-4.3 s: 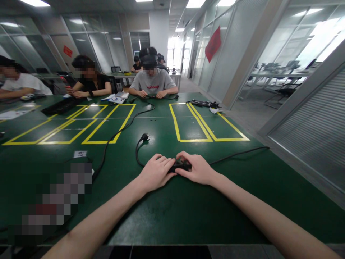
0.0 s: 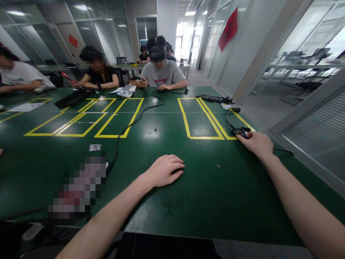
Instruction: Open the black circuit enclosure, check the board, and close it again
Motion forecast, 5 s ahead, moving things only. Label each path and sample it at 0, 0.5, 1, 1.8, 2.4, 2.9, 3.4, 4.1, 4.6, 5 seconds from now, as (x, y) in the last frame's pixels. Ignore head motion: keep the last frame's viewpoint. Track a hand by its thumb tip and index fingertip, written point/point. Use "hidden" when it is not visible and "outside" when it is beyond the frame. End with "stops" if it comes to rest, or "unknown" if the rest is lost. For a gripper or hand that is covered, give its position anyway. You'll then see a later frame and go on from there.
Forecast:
black enclosure lid: (245, 130) (250, 132) (245, 135) (212, 145) (177, 156) (176, 153) stops
black enclosure base: (240, 134) (240, 136) (236, 135) (179, 176) (177, 178) (179, 175) stops
circuit board with black power cord: (241, 132) (243, 133) (238, 132) (178, 172) (177, 167) (177, 167) (176, 164) (176, 161) (178, 170) (178, 170)
left hand: (182, 172)/(184, 170) (182, 172)/(185, 170) (182, 172)/(185, 170) (180, 183)/(176, 169) (176, 174)/(175, 166) (167, 167)/(169, 166) (167, 164)/(167, 166) (167, 161)/(167, 163) (170, 172)/(169, 173) (170, 173)/(168, 174)
right hand: (236, 135)/(243, 138) (244, 131)/(249, 133) (234, 134)/(239, 134) (180, 177)/(176, 171) (181, 173)/(176, 161) (183, 171)/(178, 164) (182, 169)/(175, 160) (183, 162)/(182, 157) (189, 168)/(189, 171) (188, 171)/(188, 172)

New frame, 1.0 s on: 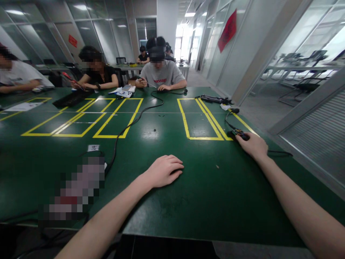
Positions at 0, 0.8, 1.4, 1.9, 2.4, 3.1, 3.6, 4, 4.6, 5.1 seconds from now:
black enclosure lid: (244, 136) (212, 146) (176, 157) (175, 154) stops
black enclosure base: (235, 135) (178, 176) (176, 178) (178, 176) (178, 176) (178, 176) (178, 176) (178, 176) (177, 173) (177, 171)
circuit board with black power cord: (237, 133) (177, 173) (176, 168) (176, 167) (175, 164) (175, 162) (177, 170) (178, 171) (176, 169) (177, 168)
left hand: (181, 172)/(184, 170) (179, 183)/(175, 169) (175, 175)/(174, 166) (166, 168)/(168, 166) (166, 165)/(167, 166) (166, 161)/(166, 163) (169, 173)/(168, 173) (169, 174)/(167, 174) (167, 170)/(166, 171) (170, 169)/(166, 170)
right hand: (233, 135)/(237, 135) (179, 178)/(175, 171) (180, 173)/(175, 162) (182, 172)/(177, 165) (181, 169)/(174, 160) (182, 163)/(181, 158) (188, 168)/(188, 171) (187, 172)/(187, 172) (184, 168)/(187, 173) (185, 164)/(188, 170)

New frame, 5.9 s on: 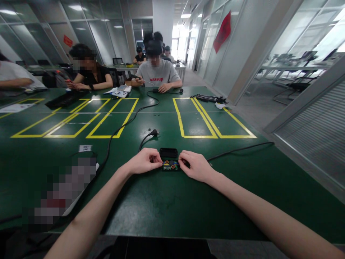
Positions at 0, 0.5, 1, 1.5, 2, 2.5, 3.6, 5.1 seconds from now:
black enclosure lid: (169, 153) (169, 153) (169, 153) (171, 154) (171, 156) (170, 160) (174, 160) (179, 159)
black enclosure base: (170, 168) (171, 169) (171, 169) (171, 169) (171, 169) (171, 169) (175, 165) (179, 166)
left hand: (162, 165)/(160, 167) (161, 157)/(162, 159) (163, 156)/(163, 150) (162, 157)/(161, 155) (161, 160)/(159, 157) (160, 163)/(159, 160) (175, 168)/(171, 164) (176, 169)/(175, 159)
right hand: (180, 161)/(182, 164) (183, 154)/(181, 159) (180, 156)/(178, 156) (178, 157)/(181, 156) (178, 159)/(181, 157) (179, 162)/(181, 162) (175, 168)/(172, 161) (177, 165)/(176, 159)

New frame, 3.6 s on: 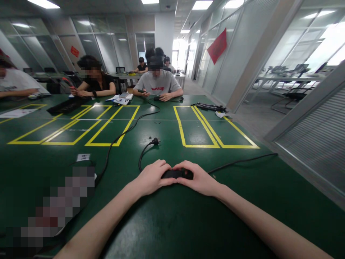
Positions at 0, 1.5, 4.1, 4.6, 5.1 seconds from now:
black enclosure lid: (176, 173) (181, 172) hidden (239, 138) hidden
black enclosure base: (176, 177) (180, 177) hidden (233, 142) hidden
left hand: (176, 180)/(172, 175) (177, 181)/(176, 169) (175, 181)/(181, 175) (175, 181)/(179, 178) (175, 180)/(178, 178)

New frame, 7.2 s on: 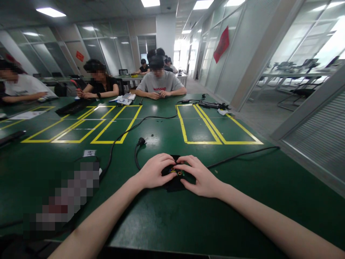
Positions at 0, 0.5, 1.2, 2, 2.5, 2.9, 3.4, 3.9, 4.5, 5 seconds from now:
black enclosure base: (175, 186) (175, 186) (175, 186) (176, 174) stops
left hand: (176, 175)/(177, 168) (169, 167)/(168, 171) (174, 181)/(168, 179) (168, 177)/(165, 173) (167, 169)/(163, 174) (167, 168)/(163, 172) (165, 162)/(165, 158) (166, 161)/(167, 154) (165, 162)/(167, 157) (165, 163)/(167, 158)
right hand: (182, 180)/(173, 170) (183, 176)/(173, 165) (190, 176)/(187, 180) (186, 171)/(184, 172) (187, 170)/(184, 174) (186, 170)/(183, 174) (183, 166)/(177, 160) (185, 161)/(179, 162) (185, 162)/(177, 154) (184, 162)/(178, 156)

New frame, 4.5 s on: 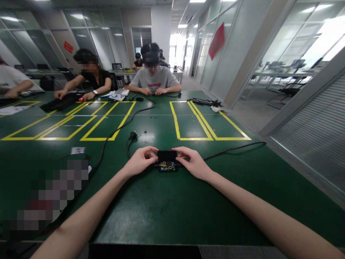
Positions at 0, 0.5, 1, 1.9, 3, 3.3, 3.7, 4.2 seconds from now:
black enclosure lid: (167, 155) (167, 156) (166, 164) (170, 163) (170, 165) (167, 166) (169, 170) (172, 164)
left hand: (157, 158)/(160, 153) (158, 160)/(159, 155) (158, 161)/(158, 162) (170, 167)/(164, 165) (170, 172)/(167, 167) (170, 170)/(167, 167) (169, 167)/(165, 171) (168, 170)/(170, 159)
right hand: (177, 158)/(169, 151) (176, 158)/(170, 153) (175, 163)/(174, 165) (169, 170)/(165, 162) (168, 172)/(169, 166) (169, 173)/(167, 166) (170, 178)/(165, 166) (173, 161)/(169, 162)

